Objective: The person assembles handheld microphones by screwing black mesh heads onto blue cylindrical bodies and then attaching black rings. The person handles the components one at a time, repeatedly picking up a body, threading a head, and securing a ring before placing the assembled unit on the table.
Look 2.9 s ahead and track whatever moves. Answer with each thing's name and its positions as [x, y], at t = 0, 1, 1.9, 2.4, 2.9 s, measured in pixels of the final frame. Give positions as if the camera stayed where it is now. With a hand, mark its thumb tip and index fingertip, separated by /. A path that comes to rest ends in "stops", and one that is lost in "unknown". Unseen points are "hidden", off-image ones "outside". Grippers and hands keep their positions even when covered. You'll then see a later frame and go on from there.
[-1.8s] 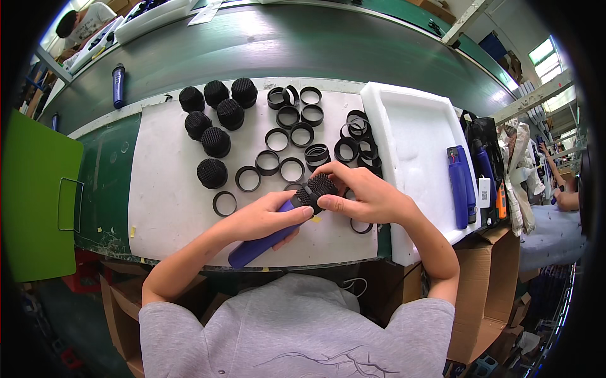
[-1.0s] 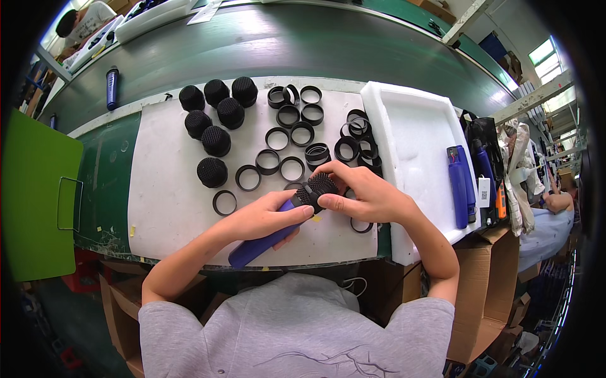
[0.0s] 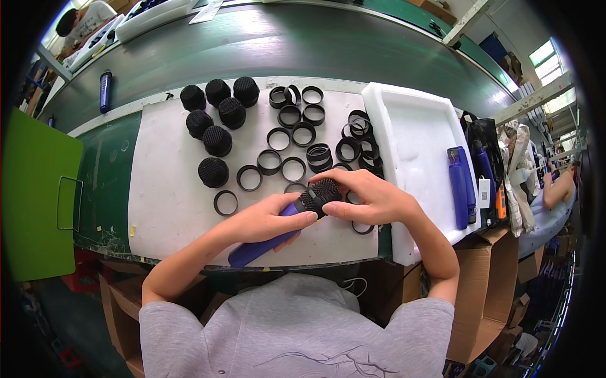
right hand: [327, 210]/[315, 185] [327, 202]/[320, 180] [331, 197]/[318, 180] [326, 194]/[320, 182] [326, 194]/[319, 182]

